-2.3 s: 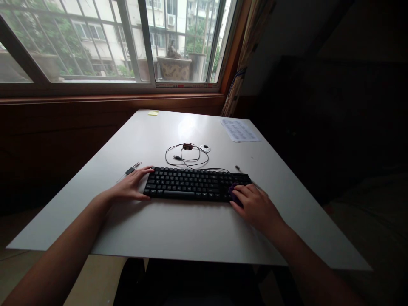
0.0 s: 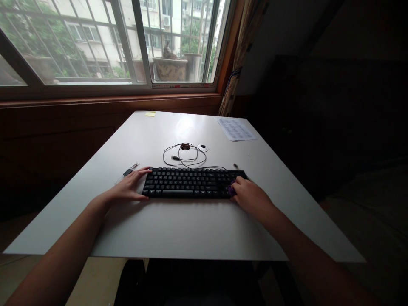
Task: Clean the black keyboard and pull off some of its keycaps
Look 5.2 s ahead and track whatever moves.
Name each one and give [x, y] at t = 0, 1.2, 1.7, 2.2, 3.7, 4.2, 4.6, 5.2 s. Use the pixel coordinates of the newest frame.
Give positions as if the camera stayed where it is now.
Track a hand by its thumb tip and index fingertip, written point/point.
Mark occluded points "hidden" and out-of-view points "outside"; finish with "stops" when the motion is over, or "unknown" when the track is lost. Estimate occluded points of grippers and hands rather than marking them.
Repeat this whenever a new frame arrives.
purple cleaning cloth: [231, 190] [221, 192] [224, 193] [225, 183] [220, 197] [220, 199] [222, 200] [236, 205]
right hand: [235, 196]/[234, 193] [225, 201]/[222, 196] [224, 200]/[219, 196] [225, 187]/[223, 184] [226, 198]/[222, 199] [227, 201]/[222, 202] [227, 203]/[224, 206] [246, 209]/[236, 208]

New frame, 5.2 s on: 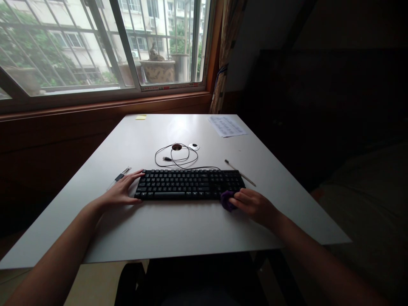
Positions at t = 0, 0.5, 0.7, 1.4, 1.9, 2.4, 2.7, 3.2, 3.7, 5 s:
purple cleaning cloth: [227, 200] [243, 177] [228, 176] [164, 192] [208, 192] [229, 185] [213, 193] [213, 193] [214, 194] [222, 185]
left hand: [140, 200]/[144, 175] [140, 199]/[144, 174] [140, 200]/[144, 174] [147, 196]/[149, 170] [150, 197]/[152, 172] [150, 198]/[153, 174] stops
right hand: [237, 203]/[228, 203] [249, 185]/[245, 179] [235, 183]/[228, 177] [169, 198]/[166, 194] [216, 195]/[208, 196] [237, 192]/[229, 187] [221, 196]/[213, 195] [220, 195]/[214, 195] [218, 194]/[216, 198] [227, 191]/[221, 188]

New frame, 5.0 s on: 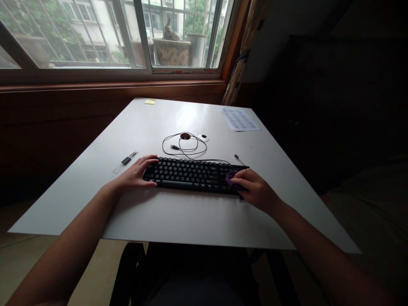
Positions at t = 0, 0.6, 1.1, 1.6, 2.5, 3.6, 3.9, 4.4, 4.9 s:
purple cleaning cloth: [231, 179] [220, 188] [230, 192] [236, 183] [256, 187] [232, 182] [235, 180] [205, 176] [174, 177]
right hand: [236, 186]/[229, 183] [226, 189]/[220, 189] [237, 190]/[227, 192] [248, 187]/[235, 185] [265, 196]/[250, 192] [233, 189]/[232, 187] [236, 183]/[236, 184] [211, 178]/[204, 171] [178, 184]/[174, 185]

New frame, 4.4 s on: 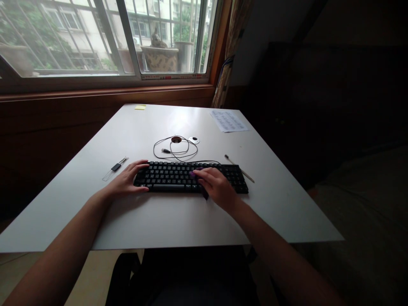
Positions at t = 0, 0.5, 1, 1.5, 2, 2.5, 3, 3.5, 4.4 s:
purple cleaning cloth: [195, 177] [166, 181] [227, 174] [225, 177] [226, 178] [241, 171] [226, 176] [234, 173] [227, 172]
right hand: [202, 179]/[193, 172] [169, 188]/[166, 189] [235, 180]/[226, 181] [230, 181]/[223, 178] [235, 182]/[223, 184] [245, 178]/[238, 178] [236, 181]/[225, 180] [239, 177]/[233, 176] [232, 179]/[223, 179]

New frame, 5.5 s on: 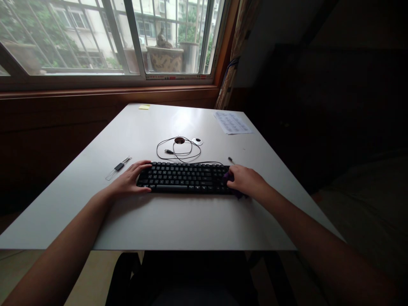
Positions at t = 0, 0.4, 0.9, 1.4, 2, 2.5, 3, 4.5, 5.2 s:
purple cleaning cloth: [228, 178] [227, 178] [242, 181] [235, 185] [234, 187] [235, 187] [235, 189] [245, 181] [220, 173]
right hand: [230, 181]/[231, 177] [228, 181]/[229, 177] [239, 177]/[236, 176] [231, 180]/[232, 179] [229, 181]/[231, 177] [229, 182]/[230, 177] [228, 181]/[229, 176] [242, 173]/[243, 172] [218, 167]/[217, 158]

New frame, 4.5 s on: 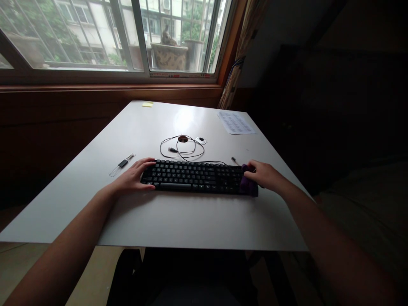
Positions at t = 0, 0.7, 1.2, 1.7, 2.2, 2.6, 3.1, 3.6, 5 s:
purple cleaning cloth: [249, 181] [224, 173] [212, 170] [218, 172] [216, 171] [215, 172] [213, 174] [214, 176] [216, 177]
right hand: [246, 173]/[247, 172] [222, 166]/[222, 158] [211, 168]/[209, 165] [220, 163]/[223, 165] [223, 181]/[222, 179] [212, 165]/[213, 167] [209, 167]/[209, 168] [211, 171]/[210, 172] [215, 168]/[207, 171]

